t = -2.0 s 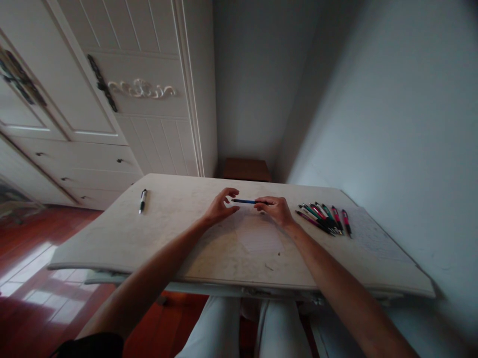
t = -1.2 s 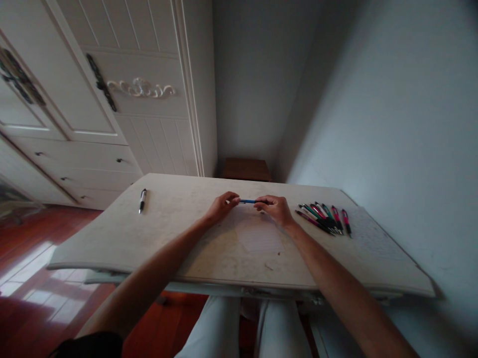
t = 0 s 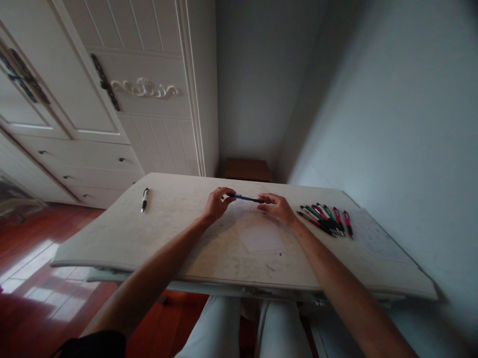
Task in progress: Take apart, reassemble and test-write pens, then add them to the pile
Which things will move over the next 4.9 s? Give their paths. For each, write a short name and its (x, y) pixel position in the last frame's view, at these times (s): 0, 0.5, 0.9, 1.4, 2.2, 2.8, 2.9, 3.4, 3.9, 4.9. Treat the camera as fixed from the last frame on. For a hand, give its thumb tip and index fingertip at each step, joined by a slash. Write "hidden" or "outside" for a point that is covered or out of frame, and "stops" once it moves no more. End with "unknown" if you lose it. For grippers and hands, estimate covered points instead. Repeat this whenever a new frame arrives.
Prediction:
left hand: (235, 197)/(236, 194) (239, 204)/(239, 200) (246, 206)/(241, 199) (244, 204)/(241, 203) (237, 200)/(236, 198) (233, 199)/(232, 198) stops
right hand: (257, 207)/(258, 197) (257, 206)/(254, 204) (259, 202)/(255, 203) (261, 204)/(255, 207) (258, 202)/(254, 197) (261, 207)/(262, 201) (261, 211)/(262, 207) (264, 211)/(265, 210) (267, 198)/(265, 196) (264, 203)/(263, 200)

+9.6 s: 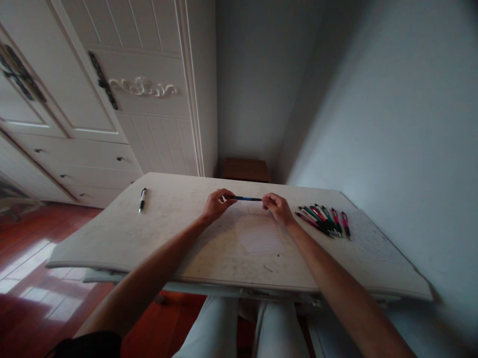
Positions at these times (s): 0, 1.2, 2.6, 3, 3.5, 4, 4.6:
left hand: (236, 200)/(234, 198) (235, 202)/(233, 201) (234, 199)/(231, 209) (235, 201)/(234, 201) (239, 202)/(235, 195) (240, 205)/(236, 194) (240, 204)/(238, 200)
right hand: (262, 198)/(264, 204) (269, 191)/(263, 205) (260, 202)/(262, 197) (260, 201)/(261, 206) (265, 194)/(267, 207) stops

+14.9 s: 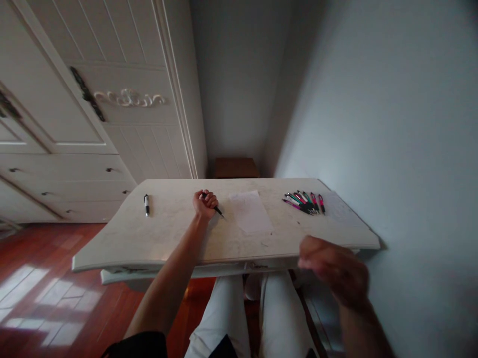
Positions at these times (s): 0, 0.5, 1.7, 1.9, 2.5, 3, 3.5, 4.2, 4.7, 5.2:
blue pen with black grip: (213, 204) (222, 207) (260, 194) (259, 195) (258, 197) (257, 199) (253, 204) (255, 201) (252, 205) (256, 200)
left hand: (203, 189)/(204, 193) (212, 190)/(213, 191) (234, 198)/(238, 195) (235, 198)/(237, 195) (237, 198)/(237, 195) stops

